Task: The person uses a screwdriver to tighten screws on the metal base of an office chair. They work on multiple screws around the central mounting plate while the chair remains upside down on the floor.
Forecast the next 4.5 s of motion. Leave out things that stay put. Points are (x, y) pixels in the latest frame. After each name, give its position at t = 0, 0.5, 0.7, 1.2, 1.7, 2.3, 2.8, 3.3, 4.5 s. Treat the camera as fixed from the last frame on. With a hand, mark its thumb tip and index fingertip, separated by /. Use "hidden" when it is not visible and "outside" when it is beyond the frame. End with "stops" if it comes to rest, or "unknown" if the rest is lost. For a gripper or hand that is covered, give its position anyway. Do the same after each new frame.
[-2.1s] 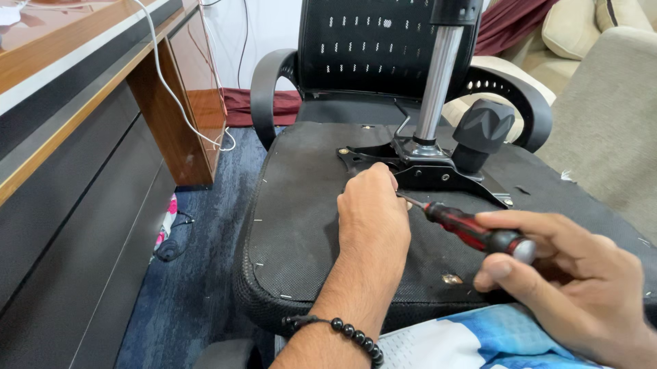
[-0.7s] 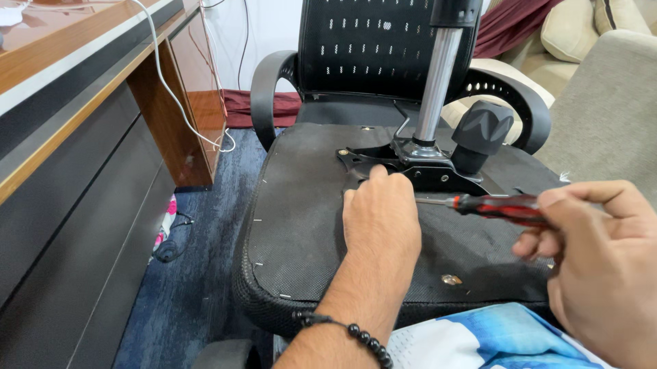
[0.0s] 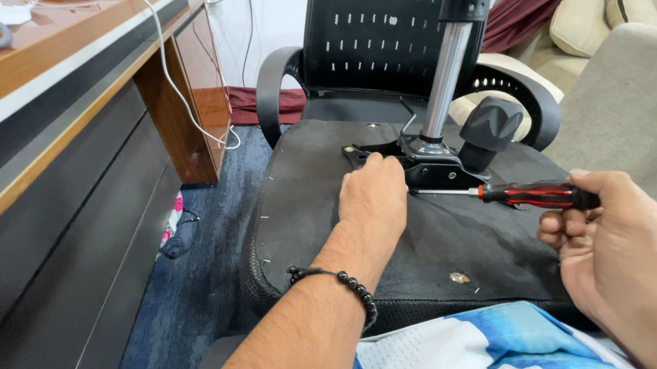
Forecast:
red and black screwdriver: (508, 194) (495, 193) (495, 198) (493, 204) (491, 208) (489, 211) (491, 211) (487, 223) (488, 225)
right hand: (587, 173)/(574, 190) (564, 180)/(550, 186) (538, 181)/(520, 186) (528, 199)/(509, 196) (520, 210)/(509, 201) (517, 214)/(507, 206) (524, 209)/(511, 203) (503, 243)/(502, 220) (509, 237)/(503, 219)

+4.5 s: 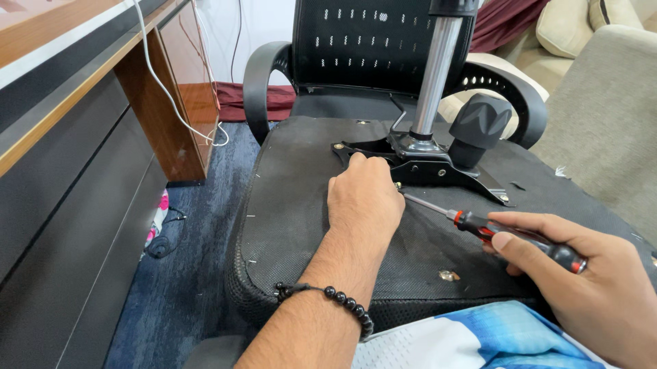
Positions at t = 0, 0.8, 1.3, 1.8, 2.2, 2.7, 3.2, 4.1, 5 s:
red and black screwdriver: (483, 228) (483, 229) (479, 231) (475, 236) (474, 235) (473, 237) (477, 232) (446, 253) (418, 262)
left hand: (393, 195)/(381, 182) (401, 186)/(383, 184) (401, 186)/(385, 181) (424, 186)/(404, 194) (415, 180)/(398, 193) (415, 186)/(399, 196) (414, 186)/(399, 193) (415, 181)/(399, 190) (436, 206)/(398, 193)
right hand: (503, 240)/(497, 221) (499, 251)/(497, 228) (490, 256)/(522, 252) (493, 238)/(515, 265) (480, 253)/(498, 255) (474, 259)/(497, 234) (495, 234)/(502, 248) (470, 229)/(461, 217) (401, 269)/(414, 253)

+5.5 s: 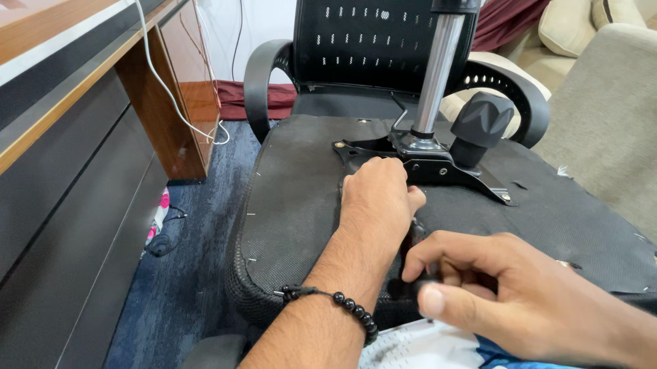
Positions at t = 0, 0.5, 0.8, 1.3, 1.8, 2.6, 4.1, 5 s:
red and black screwdriver: (413, 246) (442, 233) (447, 238) (452, 240) (452, 238) (456, 241) (465, 240) (465, 236)
left hand: (415, 190)/(400, 186) (421, 184)/(400, 188) (419, 186)/(402, 188) (418, 185)/(397, 195) (408, 178)/(395, 187) (415, 186)/(395, 192) (422, 193)/(398, 180) (423, 191)/(397, 183)
right hand: (416, 296)/(421, 279) (470, 295)/(472, 264) (478, 304)/(478, 269) (488, 295)/(486, 268) (488, 298)/(484, 268) (496, 295)/(493, 272) (482, 261)/(474, 238) (488, 261)/(481, 240)

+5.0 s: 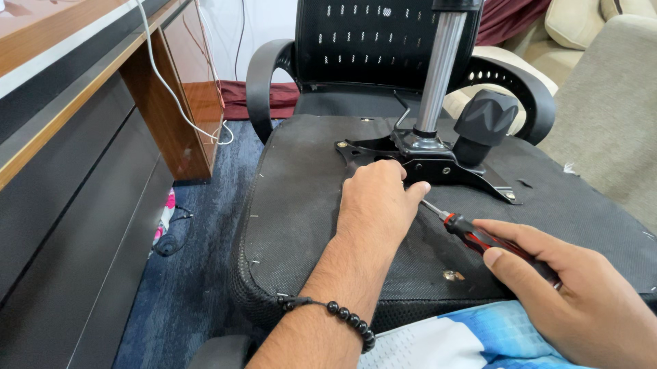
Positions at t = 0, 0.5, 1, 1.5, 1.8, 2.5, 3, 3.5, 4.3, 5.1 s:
red and black screwdriver: (470, 234) (468, 231) (468, 228) (466, 231) (464, 232) (473, 224) (443, 193) (455, 229) (461, 223) (462, 229)
left hand: (426, 188)/(400, 181) (423, 184)/(401, 181) (423, 181)/(402, 200) (435, 178)/(408, 200) (433, 179)/(405, 197) (420, 175)/(403, 196) (420, 167)/(400, 191) (416, 178)/(396, 190) (424, 178)/(402, 194) (425, 180)/(401, 199)
right hand: (494, 258)/(486, 237) (486, 252)/(477, 225) (479, 257)/(496, 260) (482, 237)/(492, 265) (473, 257)/(495, 238) (510, 213)/(481, 241) (484, 171)/(467, 177) (495, 217)/(459, 257) (499, 213)/(464, 230) (483, 213)/(452, 241)

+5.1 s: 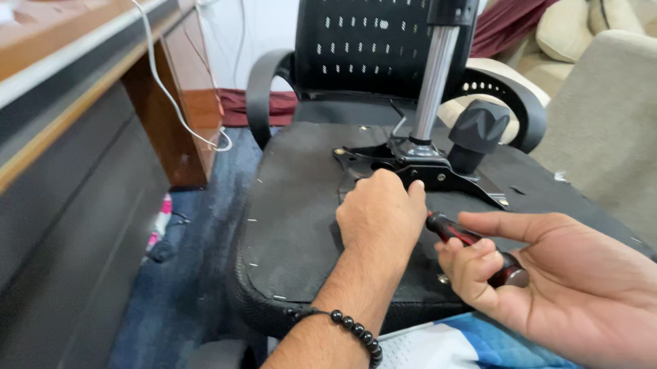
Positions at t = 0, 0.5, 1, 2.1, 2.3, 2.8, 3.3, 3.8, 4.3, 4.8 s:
red and black screwdriver: (456, 235) (454, 239) (454, 237) (452, 243) (454, 241) (457, 240) (462, 243) (466, 248) (485, 248) (478, 250)
left hand: (420, 186)/(396, 205) (422, 184)/(397, 204) (421, 184)/(397, 203) (421, 193)/(396, 201) (423, 189)/(396, 198) (433, 191)/(406, 203) (434, 190)/(408, 204) (436, 191)/(413, 214) (441, 189)/(417, 209) (441, 188)/(419, 211)
right hand: (476, 218)/(446, 246) (471, 209)/(440, 248) (472, 217)/(447, 240) (445, 273)/(458, 242) (441, 264)/(453, 233) (445, 255)/(458, 225) (451, 249)/(462, 228) (458, 255)/(463, 230) (502, 233)/(470, 247) (471, 229)/(448, 258)

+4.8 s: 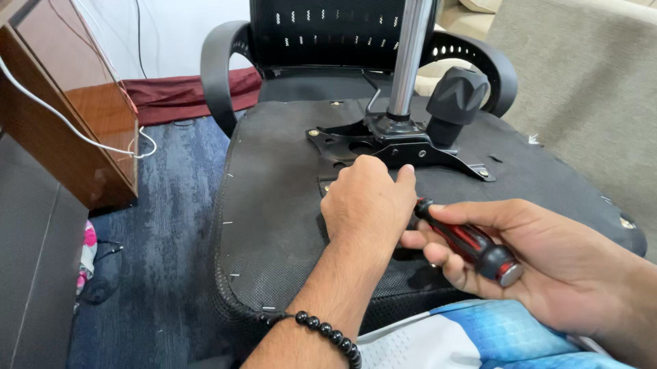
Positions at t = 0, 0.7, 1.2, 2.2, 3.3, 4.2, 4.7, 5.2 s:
red and black screwdriver: (452, 230) (455, 210) (455, 225) (456, 227) (458, 237) (455, 233) (450, 227) (446, 230)
left hand: (410, 170)/(390, 196) (413, 167)/(390, 190) (404, 166)/(383, 184) (410, 170)/(387, 191) (413, 173)/(391, 189) (416, 175)/(392, 191) (411, 170)/(386, 180) (410, 172)/(385, 180)
right hand: (443, 210)/(423, 241) (468, 202)/(442, 217) (423, 194)/(441, 241) (434, 208)/(448, 236) (430, 224)/(460, 240) (428, 206)/(446, 239) (435, 202)/(451, 239) (429, 198)/(442, 240)

